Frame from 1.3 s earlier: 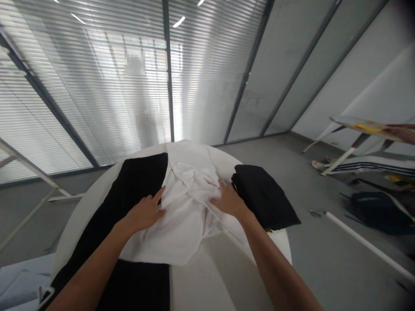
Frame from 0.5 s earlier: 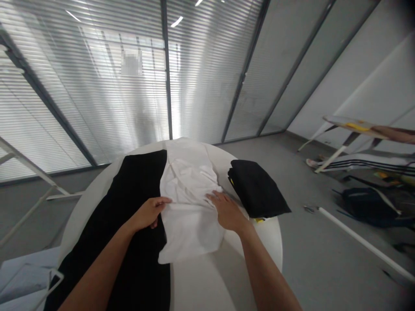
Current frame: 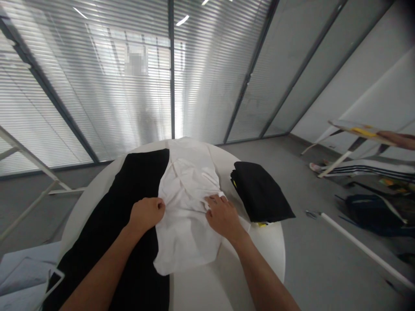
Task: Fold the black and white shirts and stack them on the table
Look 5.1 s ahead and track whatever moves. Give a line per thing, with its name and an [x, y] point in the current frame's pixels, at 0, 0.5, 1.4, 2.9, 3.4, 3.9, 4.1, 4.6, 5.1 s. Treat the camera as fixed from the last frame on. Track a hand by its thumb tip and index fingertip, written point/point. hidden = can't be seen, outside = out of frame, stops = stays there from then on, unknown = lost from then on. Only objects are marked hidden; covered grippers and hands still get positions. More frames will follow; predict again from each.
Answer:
white shirt: [189, 202] [190, 202] [187, 214] [193, 194] [191, 192] [193, 196] [192, 196] [190, 205] [191, 212]
left hand: [162, 204]/[163, 206] [185, 234]/[188, 220] [163, 242]/[174, 248] [177, 213]/[183, 209] stops
right hand: [211, 211]/[205, 199] [196, 216]/[196, 197] [207, 203]/[202, 198] [208, 140]/[206, 138] unknown

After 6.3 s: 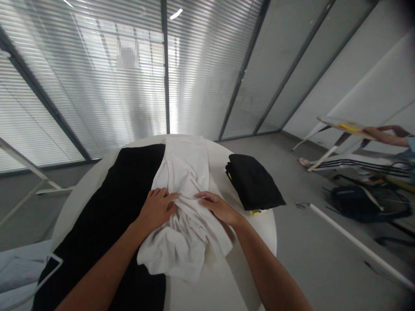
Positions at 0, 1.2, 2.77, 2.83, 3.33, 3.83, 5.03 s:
white shirt: [187, 204] [193, 193] [190, 196] stops
left hand: [173, 204]/[179, 195] [190, 185]/[194, 182] [178, 180]/[178, 173] [177, 180]/[177, 173] [185, 195]/[190, 188] [182, 190]/[185, 188] [167, 198]/[166, 196]
right hand: [200, 201]/[195, 198] [217, 183]/[214, 175] [211, 187]/[206, 182] [210, 186]/[206, 181] [204, 196]/[205, 189] [211, 188]/[206, 180] [227, 234]/[203, 220]

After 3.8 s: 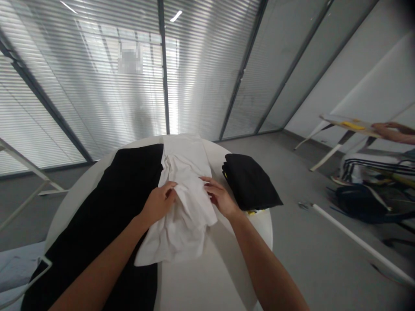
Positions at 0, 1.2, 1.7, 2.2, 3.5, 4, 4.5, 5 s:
white shirt: [184, 199] [180, 197] [183, 199] [183, 200] [180, 198] [180, 202] [182, 206] [180, 207]
left hand: [175, 190]/[179, 188] [159, 198]/[158, 196] [160, 217]/[163, 224] [161, 202]/[163, 192] [154, 200]/[153, 193] [150, 225]/[165, 215] unknown
right hand: [205, 188]/[200, 180] [219, 234]/[194, 220] [205, 192]/[201, 186] [207, 193]/[210, 184] [214, 206]/[202, 194] [208, 228]/[198, 220] [205, 201]/[210, 211] [202, 198]/[197, 196]

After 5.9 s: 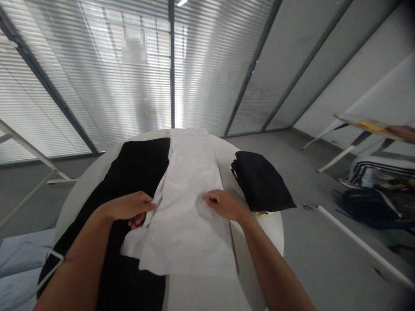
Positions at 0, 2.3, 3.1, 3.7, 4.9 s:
white shirt: [187, 206] [184, 204] [188, 208] [190, 216] [192, 224]
left hand: [160, 207]/[145, 216] [156, 194]/[153, 190] unknown
right hand: [208, 201]/[202, 201] [210, 200]/[216, 204] [221, 204]/[218, 207] [220, 200]/[218, 201] [224, 194]/[220, 191]

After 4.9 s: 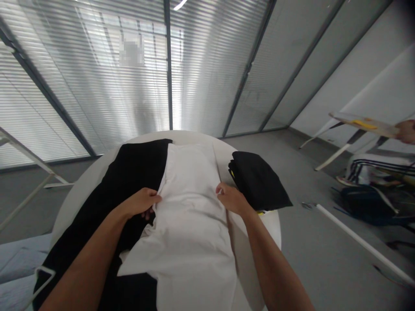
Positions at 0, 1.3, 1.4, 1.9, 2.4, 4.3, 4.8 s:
white shirt: [190, 225] [190, 229] [190, 229] [189, 229] [189, 230] [188, 212] [189, 211]
left hand: [164, 196]/[158, 203] [165, 193]/[157, 202] [164, 195]/[156, 203] [162, 198]/[154, 206] [159, 190]/[152, 200] [170, 158]/[168, 157] [169, 159]/[168, 155]

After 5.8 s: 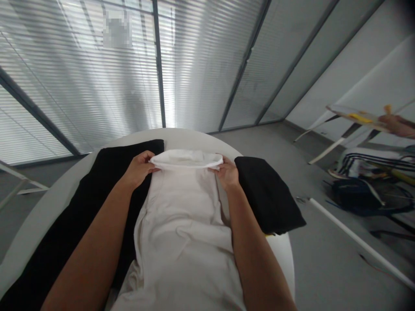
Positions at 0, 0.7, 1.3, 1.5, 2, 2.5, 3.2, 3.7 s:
left hand: [160, 166]/[155, 161] [154, 171]/[160, 168] [160, 167]/[159, 162] [161, 166]/[159, 161] [158, 165]/[160, 161] [161, 165]/[161, 163] [176, 174]/[177, 165] [164, 164]/[165, 163]
right hand: [219, 165]/[219, 157] [216, 166]/[215, 166] [209, 170]/[213, 167] [210, 172]/[211, 166] [213, 168]/[212, 165] [213, 170]/[211, 165] [199, 170]/[199, 161] [209, 167]/[212, 165]

